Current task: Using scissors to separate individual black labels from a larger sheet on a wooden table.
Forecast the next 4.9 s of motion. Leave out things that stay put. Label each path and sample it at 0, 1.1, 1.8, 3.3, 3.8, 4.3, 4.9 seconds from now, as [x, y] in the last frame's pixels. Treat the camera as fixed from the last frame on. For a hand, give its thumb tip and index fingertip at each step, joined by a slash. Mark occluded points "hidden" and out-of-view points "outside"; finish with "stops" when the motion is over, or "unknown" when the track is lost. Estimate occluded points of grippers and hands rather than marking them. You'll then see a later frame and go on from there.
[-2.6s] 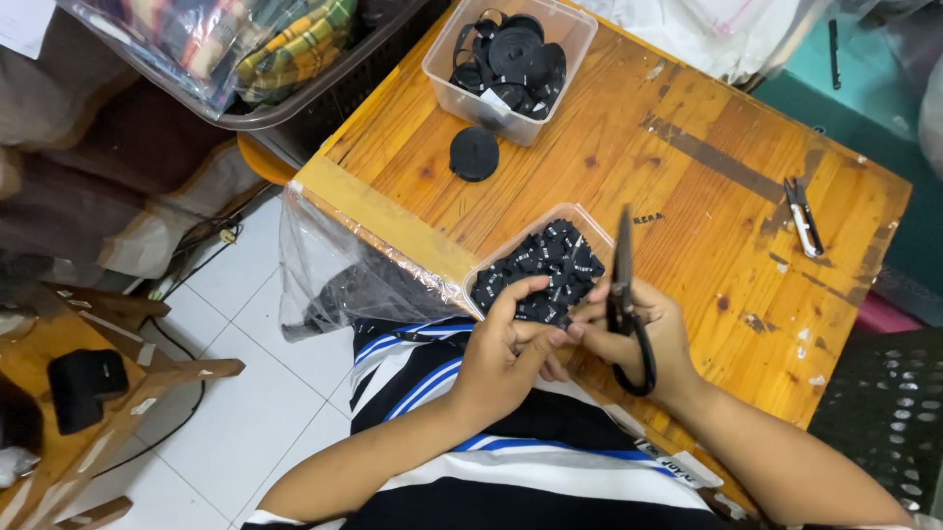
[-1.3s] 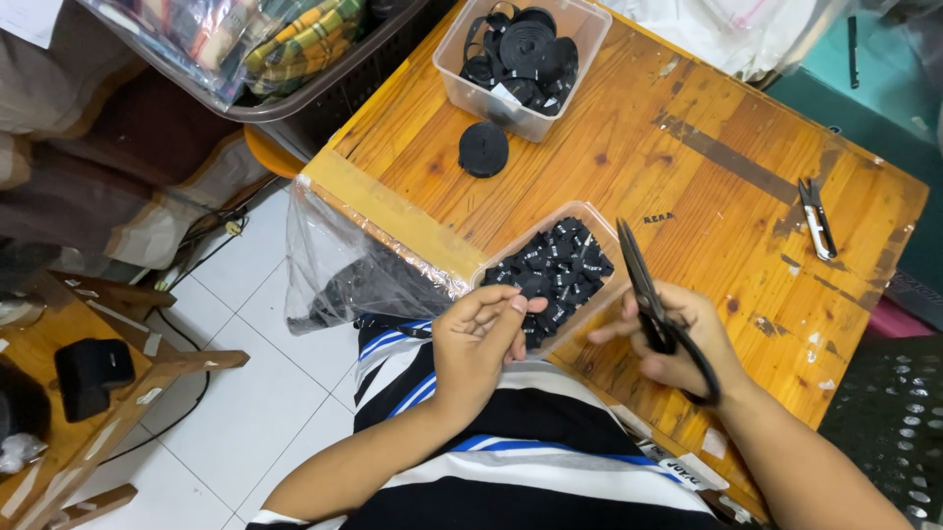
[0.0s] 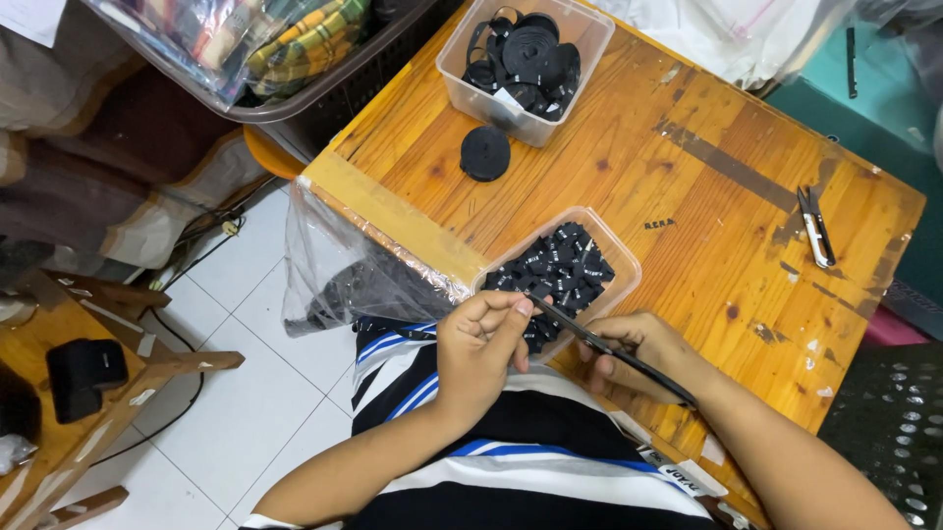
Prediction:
large black scissors: [604, 346] [603, 343] [603, 346] [603, 342] [623, 317] [628, 309] [651, 292]
black label strip: [526, 297] [526, 296] [525, 298] [524, 295] [534, 309] [568, 332] [574, 324]
left hand: [526, 303]/[536, 299] [520, 298]/[533, 292] [523, 302]/[537, 298] [521, 299]/[540, 300] [532, 310]/[531, 288] [574, 331]/[567, 291] [569, 337]/[573, 326]
right hand: [588, 369]/[576, 366] [594, 345]/[577, 368] [582, 364]/[574, 371] [587, 358]/[582, 359] [586, 352]/[585, 310] [568, 336]/[588, 303] [591, 318]/[617, 287]

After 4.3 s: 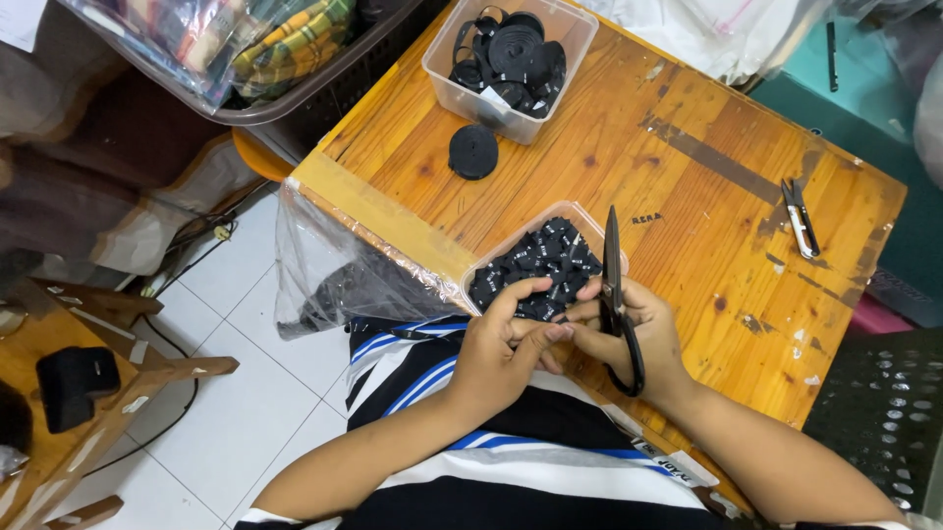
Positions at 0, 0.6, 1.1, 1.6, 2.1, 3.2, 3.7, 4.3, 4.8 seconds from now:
large black scissors: [616, 302] [638, 284] [616, 349] [599, 347] [598, 343] [593, 342] [595, 342] [611, 310] [616, 290]
black label strip: [557, 325] [562, 318] [514, 289] [520, 295] [524, 294] [524, 296] [523, 296] [532, 307] [558, 324]
left hand: [562, 324]/[555, 285] [558, 331]/[562, 320] [508, 296]/[514, 292] [520, 301]/[527, 300] [522, 300]/[529, 299] [523, 303]/[529, 303] [522, 304]/[531, 304] [527, 306]/[540, 306] [565, 333]/[560, 327]
right hand: [558, 330]/[577, 297] [579, 312]/[605, 281] [634, 415]/[580, 357] [618, 391]/[578, 363] [609, 383]/[573, 360] [600, 369]/[574, 354] [595, 373]/[574, 357] [572, 338]/[571, 299] [568, 325]/[586, 291]

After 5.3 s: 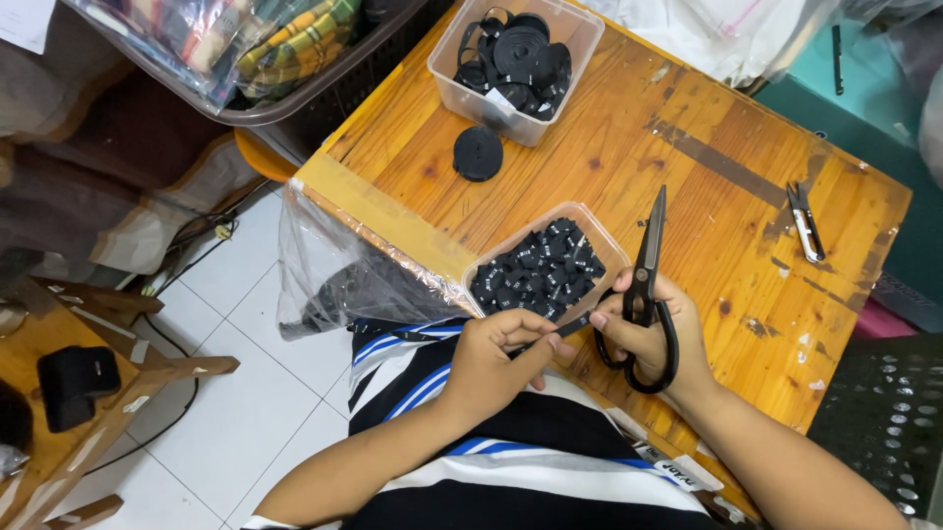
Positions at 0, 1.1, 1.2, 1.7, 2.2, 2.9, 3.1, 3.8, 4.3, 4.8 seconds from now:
large black scissors: [642, 290] [605, 349] [605, 347] [599, 345] [600, 346] [624, 313] [641, 300] [634, 335] [613, 348] [606, 344]
black label strip: [569, 327] [529, 300] [529, 300] [525, 297] [525, 299] [569, 336] [562, 333] [542, 302] [524, 291] [531, 297]
left hand: [555, 342]/[558, 333] [528, 305]/[533, 302] [526, 304]/[530, 301] [525, 300]/[529, 299] [521, 302]/[528, 304] [575, 344]/[562, 297] [577, 346]/[572, 319] [538, 313]/[542, 303] [516, 299]/[523, 292] [529, 303]/[532, 298]
right hand: [590, 319]/[614, 287] [622, 390]/[571, 363] [617, 383]/[574, 362] [600, 371]/[580, 361] [594, 374]/[578, 361] [566, 341]/[586, 306] [577, 329]/[604, 297] [597, 385]/[599, 349] [598, 398]/[589, 364] [605, 372]/[583, 350]

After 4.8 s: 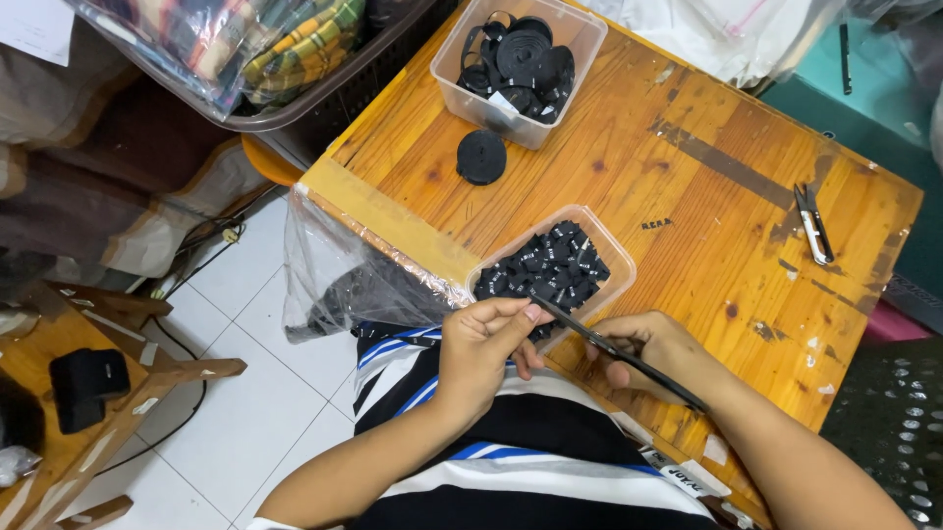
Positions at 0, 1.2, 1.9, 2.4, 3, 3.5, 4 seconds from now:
large black scissors: [611, 349] [608, 349] [622, 316] [627, 300] [650, 296] [626, 354] [616, 352]
black label strip: [536, 302] [534, 303] [537, 312] [572, 339] [574, 324] [529, 295] [533, 300]
left hand: [534, 308]/[537, 303] [532, 309]/[535, 301] [541, 316]/[546, 301] [589, 351]/[574, 298] [565, 338]/[568, 333] [523, 304]/[533, 300] [532, 304]/[543, 298]
right hand: [611, 377]/[589, 355] [598, 374]/[584, 361] [583, 345]/[584, 304] [578, 335]/[595, 296] [608, 324]/[622, 291] [621, 409]/[593, 371] [612, 404]/[591, 371]

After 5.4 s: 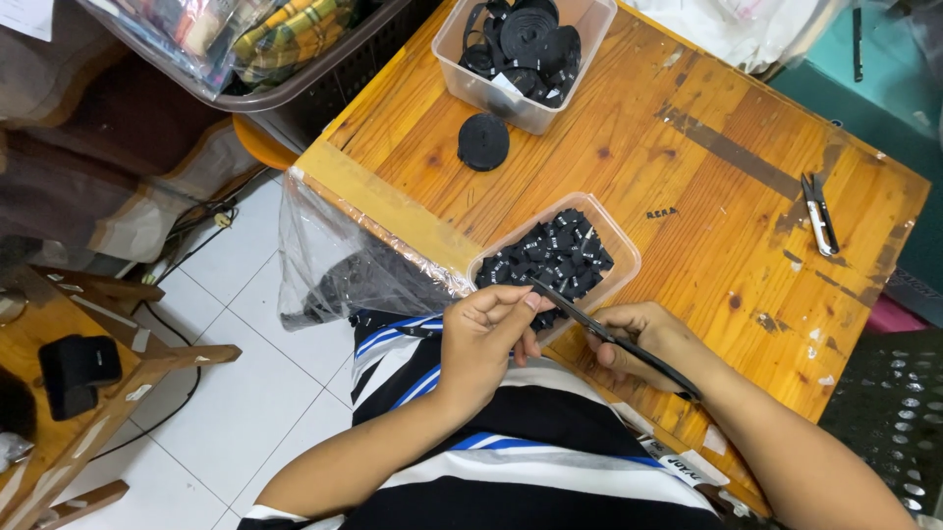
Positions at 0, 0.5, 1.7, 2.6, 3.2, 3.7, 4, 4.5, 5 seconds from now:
large black scissors: [607, 336] [608, 337] [643, 291] [659, 281] [650, 339] [629, 343] [621, 342] [614, 340] [613, 337]
black label strip: [536, 290] [534, 291] [559, 307] [579, 321] [542, 288] [543, 286] [548, 293] stops
left hand: [536, 297]/[540, 288] [532, 296]/[538, 288] [556, 309]/[568, 311] [571, 334]/[579, 324] [536, 298]/[543, 289] [537, 297]/[547, 293] [548, 302]/[552, 295] stops
right hand: [590, 358]/[586, 357] [592, 356]/[586, 357] [585, 324]/[603, 282] [597, 306]/[629, 274] [635, 409]/[602, 343] [621, 400]/[592, 360] [615, 383]/[593, 352] [592, 370]/[592, 354] [592, 369]/[592, 354]

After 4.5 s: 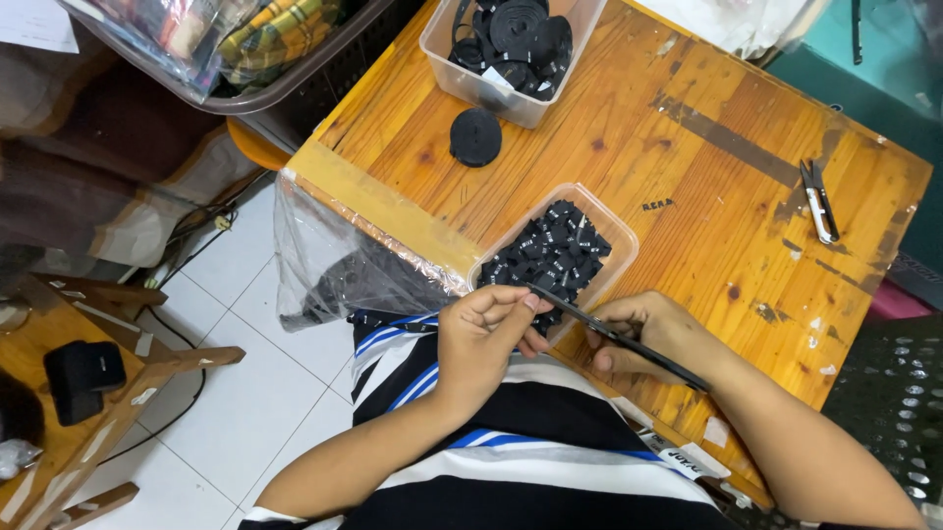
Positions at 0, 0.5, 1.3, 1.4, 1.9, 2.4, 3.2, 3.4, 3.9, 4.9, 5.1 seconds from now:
large black scissors: [610, 334] [609, 331] [606, 332] [606, 332] [641, 297] [649, 294] [623, 337] [619, 343] [621, 340] [612, 331] [609, 330]
black label strip: [536, 291] [534, 290] [533, 293] [533, 293] [570, 320] [573, 324] [527, 281] [522, 280] [532, 286] stops
left hand: [537, 299]/[545, 296] [536, 298]/[542, 292] [531, 300]/[539, 294] [532, 300]/[538, 295] [570, 328]/[575, 328] [572, 332]/[576, 326] [522, 289]/[536, 284] [518, 285]/[534, 282] [532, 295]/[537, 283] stops
right hand: [588, 365]/[588, 348] [588, 364]/[589, 349] [594, 381]/[589, 355] [593, 379]/[586, 355] [583, 331]/[601, 297] [584, 321]/[610, 286] [616, 398]/[585, 350] [634, 415]/[585, 364] [646, 384]/[588, 349] [623, 354]/[582, 342] [623, 350]/[585, 340]

